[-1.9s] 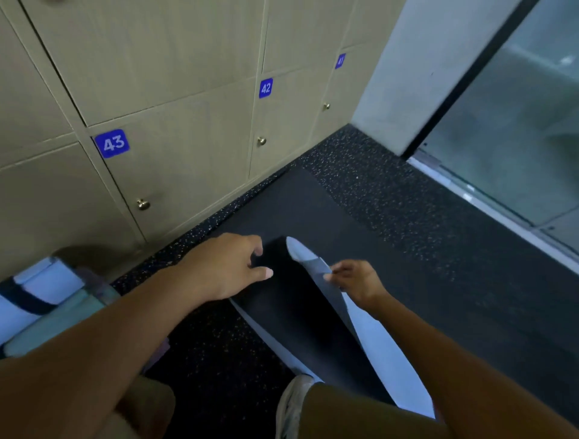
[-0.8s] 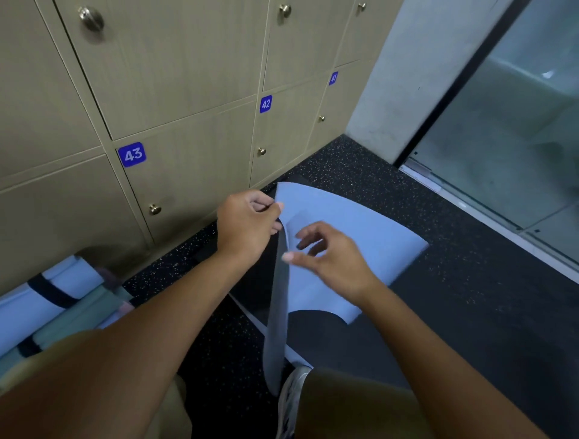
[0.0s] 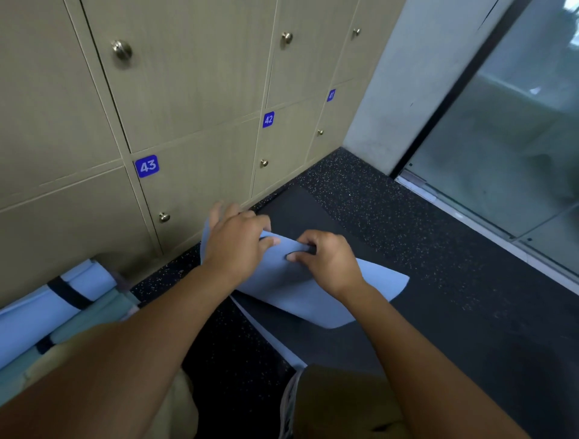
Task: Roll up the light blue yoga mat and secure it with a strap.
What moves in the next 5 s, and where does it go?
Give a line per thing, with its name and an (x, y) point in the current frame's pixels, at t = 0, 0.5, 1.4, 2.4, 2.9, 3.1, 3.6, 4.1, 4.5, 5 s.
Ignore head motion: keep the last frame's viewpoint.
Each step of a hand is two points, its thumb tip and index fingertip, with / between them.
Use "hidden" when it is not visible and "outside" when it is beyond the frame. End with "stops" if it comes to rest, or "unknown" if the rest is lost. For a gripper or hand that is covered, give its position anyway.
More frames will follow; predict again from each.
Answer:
light blue yoga mat: (294, 285) (290, 301) hidden hidden hidden hidden hidden hidden hidden hidden
left hand: (278, 236)/(267, 235) (258, 252)/(248, 259) unknown
right hand: (289, 257)/(301, 259) (324, 271)/(332, 280) unknown

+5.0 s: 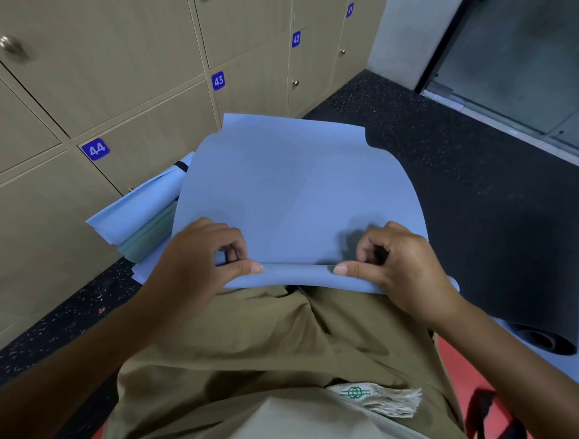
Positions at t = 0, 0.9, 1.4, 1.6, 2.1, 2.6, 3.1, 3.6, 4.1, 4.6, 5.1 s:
light blue yoga mat: (297, 204) (300, 190) (299, 177) (299, 172) (302, 167) (304, 161) (304, 154) (309, 150) (304, 148) (308, 143) (307, 136)
left hand: (264, 268)/(241, 269) (272, 253)/(251, 253) (267, 212)/(257, 226) (278, 217)/(272, 213) (283, 206)/(269, 211) (285, 187)/(286, 189) (290, 198)/(280, 184) (296, 169)/(294, 173) (295, 191)/(287, 166) (298, 165)/(287, 165) (295, 151)/(294, 150)
right hand: (338, 274)/(368, 269) (341, 266)/(370, 254) (349, 222)/(359, 233) (348, 207)/(362, 212) (354, 188)/(374, 204) (346, 205)/(362, 208) (344, 180)/(352, 186) (349, 189)/(351, 181) (344, 162)/(343, 177) (346, 174)/(350, 163) (347, 154)/(345, 157)

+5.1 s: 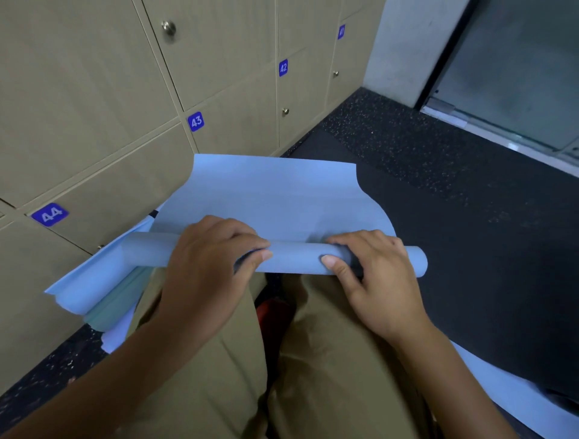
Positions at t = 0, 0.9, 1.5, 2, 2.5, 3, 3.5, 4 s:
light blue yoga mat: (279, 226) (282, 210) (285, 203) (289, 203) (288, 191) (280, 309) (271, 423) (275, 404)
left hand: (262, 250)/(262, 246) (278, 233)/(265, 208) (281, 235)/(265, 197) (286, 228)/(263, 197) (288, 206)/(256, 180) (275, 390)/(253, 306) outside outside/(256, 424)
right hand: (330, 252)/(330, 246) (320, 238)/(325, 220) (312, 208)/(317, 195) (299, 215)/(320, 187) (314, 184)/(337, 169) (323, 350)/(342, 295) outside/(347, 432) (340, 432)/(337, 408)

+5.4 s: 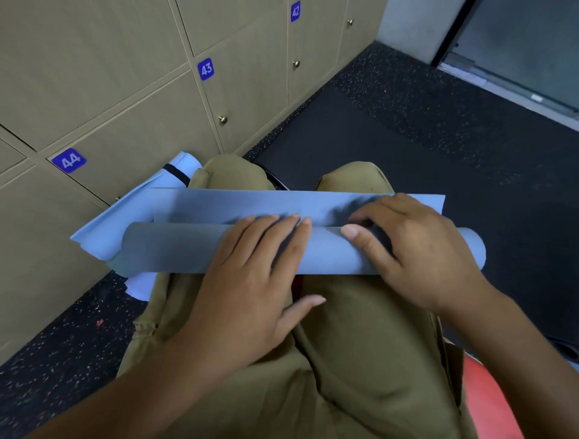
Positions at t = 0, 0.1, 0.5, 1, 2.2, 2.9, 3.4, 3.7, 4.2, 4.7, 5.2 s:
light blue yoga mat: (312, 243) (313, 236) (314, 217) (302, 189) (368, 182) (365, 180) (479, 186) (423, 225) (419, 235) stops
left hand: (319, 290)/(296, 222) (319, 275)/(293, 209) (327, 239)/(305, 187) (345, 226)/(327, 171) (407, 209)/(381, 150) (399, 203)/(371, 153) (552, 212)/(457, 184) (564, 288)/(489, 228) (554, 294)/(487, 234) (550, 295)/(483, 235) (549, 294)/(479, 236)
right hand: (354, 224)/(356, 226) (358, 226)/(365, 216) (367, 238)/(377, 200) (378, 178)/(385, 182) (444, 86)/outside (424, 119)/(438, 15) outside outside outside/(551, 436) outside outside/(564, 389)

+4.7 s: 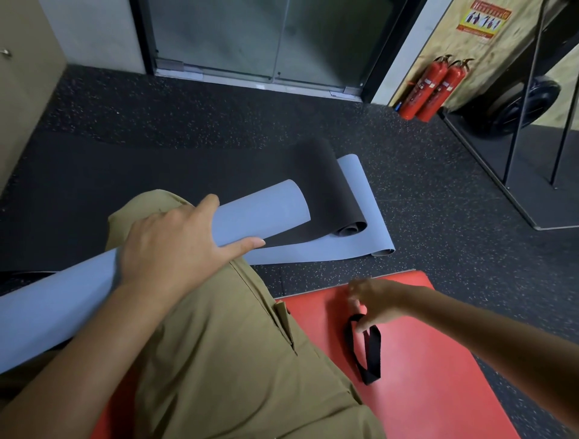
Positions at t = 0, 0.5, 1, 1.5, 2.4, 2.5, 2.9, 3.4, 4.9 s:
light blue yoga mat: (149, 267) (146, 268) (147, 268) (143, 272) (120, 271) (113, 272) (120, 262) (79, 255) outside
black strap loop: (365, 348) (329, 290) (322, 255) (309, 223) (211, 201) (205, 200) (197, 206) (141, 204) outside
left hand: (263, 243)/(207, 227) (262, 242)/(203, 231) (264, 242)/(205, 229) (266, 246)/(208, 231) (245, 224)/(207, 156) (253, 216)/(223, 155) (221, 211)/(199, 189) (205, 207)/(189, 165) outside
right hand: (356, 330)/(358, 313) (340, 268)/(329, 277) (328, 257)/(311, 236) (310, 226)/(296, 198) (242, 196)/(250, 200) (239, 194)/(247, 200) (235, 181)/(241, 178) (211, 158)/(214, 152) outside

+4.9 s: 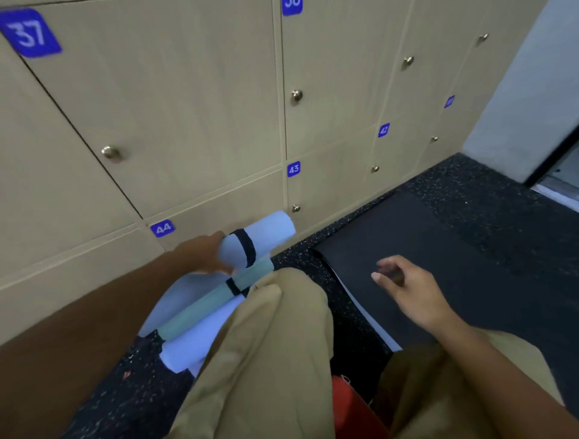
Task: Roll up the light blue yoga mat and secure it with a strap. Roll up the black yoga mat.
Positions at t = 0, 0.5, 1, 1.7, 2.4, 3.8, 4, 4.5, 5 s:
light blue yoga mat: (217, 267) (199, 282) (206, 275) hidden hidden hidden hidden hidden hidden
black strap loop: (246, 246) (227, 266) (241, 253) hidden hidden hidden hidden hidden hidden
black yoga mat: (470, 294) (470, 294) (470, 294) (470, 294) (470, 294) (508, 241) (557, 197) outside (569, 239)
left hand: (233, 270)/(220, 248) (221, 287)/(204, 256) (241, 243)/(232, 227) (356, 252)/(354, 239) (371, 310)/(380, 297) (409, 262)/(412, 264) (452, 235)/(445, 240) (508, 191)/(507, 207) (508, 166)/(509, 176)
right hand: (376, 275)/(377, 267) (367, 272)/(368, 265) (361, 268)/(363, 260) (418, 261)/(423, 258) (448, 388)/(472, 397) (572, 340)/outside outside outside/(577, 165) (496, 254)/(567, 204)

